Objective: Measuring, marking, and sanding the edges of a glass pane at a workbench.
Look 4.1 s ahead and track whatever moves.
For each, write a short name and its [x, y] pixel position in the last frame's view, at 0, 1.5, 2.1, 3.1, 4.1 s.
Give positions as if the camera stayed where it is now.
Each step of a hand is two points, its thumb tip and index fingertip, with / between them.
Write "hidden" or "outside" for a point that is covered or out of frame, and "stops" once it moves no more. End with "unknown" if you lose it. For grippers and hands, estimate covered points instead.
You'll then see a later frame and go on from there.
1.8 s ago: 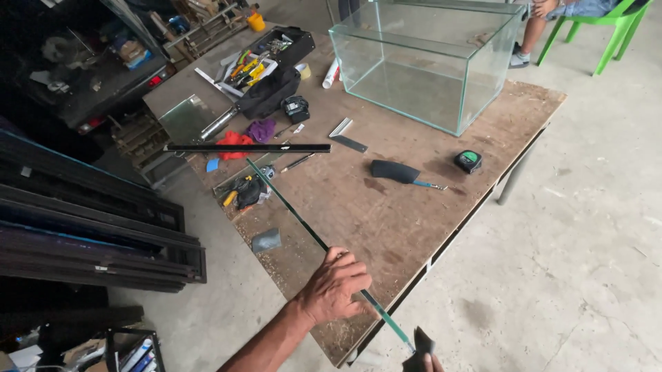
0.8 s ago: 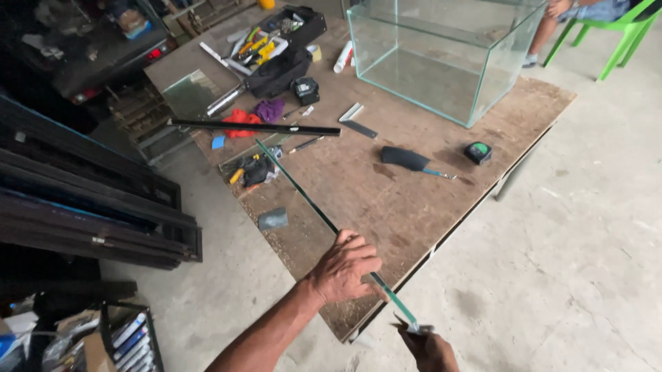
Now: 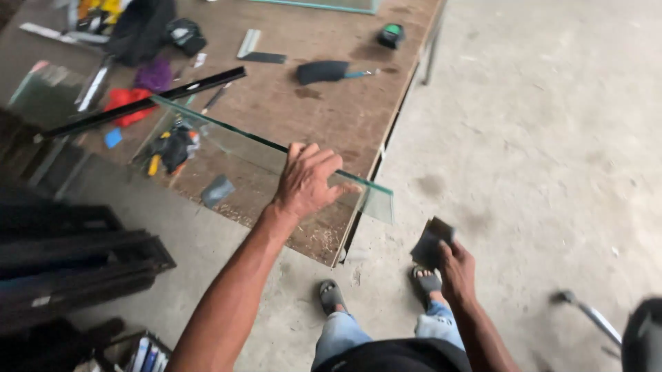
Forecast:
rectangular glass pane: [271, 170] [278, 170] [275, 174] [286, 159] [286, 152]
dark folded sandpaper piece: [432, 242] [392, 212] [395, 206] [391, 240] [417, 161]
left hand: [359, 193]/[335, 174] [359, 189]/[341, 168] [356, 200]/[339, 175] [367, 180]/[348, 162] [375, 173]/[359, 151]
right hand: [438, 241]/[434, 241] [387, 211]/[390, 202] [391, 214]/[395, 201] [392, 244]/[394, 236] [409, 188]/[405, 180]

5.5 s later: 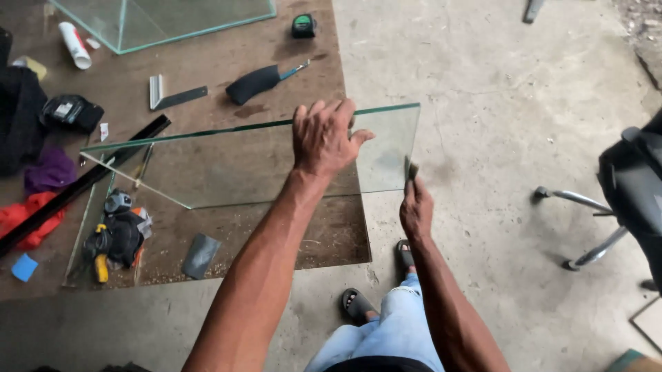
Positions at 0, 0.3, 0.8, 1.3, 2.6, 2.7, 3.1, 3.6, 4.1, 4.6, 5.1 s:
rectangular glass pane: [274, 163] [271, 159] [276, 138] [280, 141] [293, 138] stops
dark folded sandpaper piece: [411, 172] [417, 130] [408, 168] [398, 169] [402, 158] [399, 146] [397, 147] [392, 102] [405, 164] [403, 160] [354, 93]
left hand: [372, 135]/[347, 127] [373, 134]/[348, 126] [365, 96]/[347, 82] [367, 96]/[354, 90] [334, 132]/[314, 115] [329, 142]/[309, 127] [330, 144]/[310, 128] [331, 144]/[311, 129] [330, 148]/[310, 132] [319, 160]/[293, 141] [317, 159]/[291, 144]
right hand: [411, 177]/[403, 176] [414, 151]/[408, 149] [412, 171]/[409, 167] [406, 160]/[409, 174] [397, 159]/[400, 155] [392, 146]/[395, 137] [395, 140]/[396, 134] [394, 97]/[392, 111] [413, 166]/[411, 180] [402, 153]/[402, 148] [368, 96]/[356, 92]

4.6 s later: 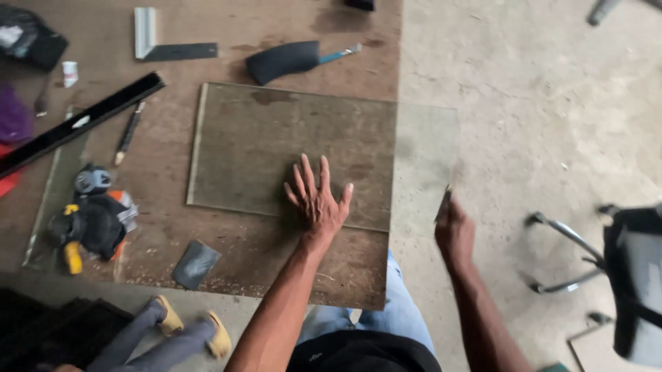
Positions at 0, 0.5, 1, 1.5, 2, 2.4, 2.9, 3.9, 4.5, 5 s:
rectangular glass pane: [323, 160] [323, 160] [323, 160] [323, 160] [342, 175] [332, 207] [315, 239] [252, 217] [243, 206] [260, 202]
dark folded sandpaper piece: [445, 205] [408, 105] [422, 109] [436, 125] [452, 157] [449, 205] [438, 186] [229, 368] outside outside
left hand: [353, 187]/[327, 158] [351, 189]/[324, 161] [346, 192]/[319, 166] [417, 286]/[416, 307] [417, 321]/[432, 276] [413, 322]/[398, 299] [360, 358]/[347, 342] outside outside outside
right hand: [447, 198]/[446, 188] [425, 115]/[411, 105] [419, 107]/[424, 106] [425, 121]/[441, 128] [451, 151]/[455, 155] [438, 192]/[451, 202] [433, 178]/[438, 180] outside outside [282, 365]/outside

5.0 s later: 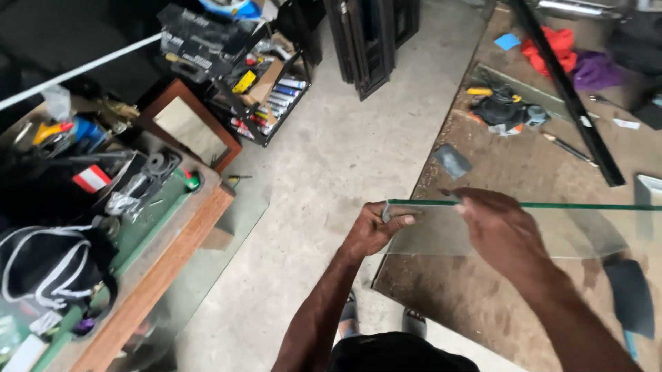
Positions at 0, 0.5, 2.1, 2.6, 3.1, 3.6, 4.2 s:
rectangular glass pane: [533, 229] [522, 238] [498, 247] [497, 245] [512, 249] [543, 251] [537, 244]
dark folded sandpaper piece: [455, 195] [370, 215] outside [621, 236] [617, 235] [373, 241] [435, 226]
left hand: [413, 220]/[419, 213] [401, 229]/[405, 222] [391, 246]/[393, 236] [390, 247]/[392, 235] [400, 250]/[402, 238] [390, 248]/[390, 253] [400, 240]/[402, 239]
right hand: [456, 209]/[452, 194] [385, 230]/[365, 216] outside/[642, 225] [653, 254]/[636, 228] [608, 261]/[606, 239] [388, 252]/[383, 240] [453, 241]/[433, 224]

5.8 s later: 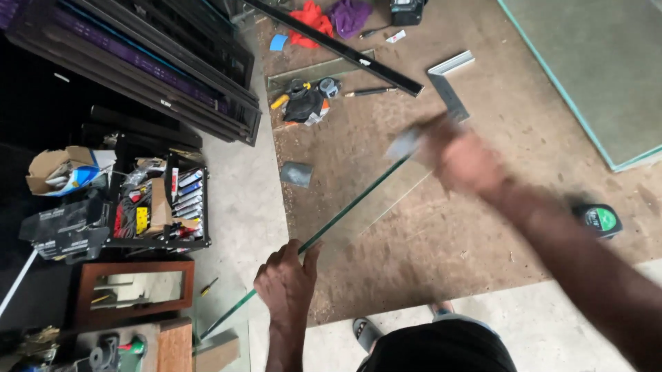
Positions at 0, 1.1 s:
rectangular glass pane: [336, 229] [329, 209]
dark folded sandpaper piece: [405, 143] [398, 122]
left hand: [320, 245]/[299, 248] [306, 237]/[282, 230]
right hand: [466, 141]/[462, 146] [414, 123]/[393, 118]

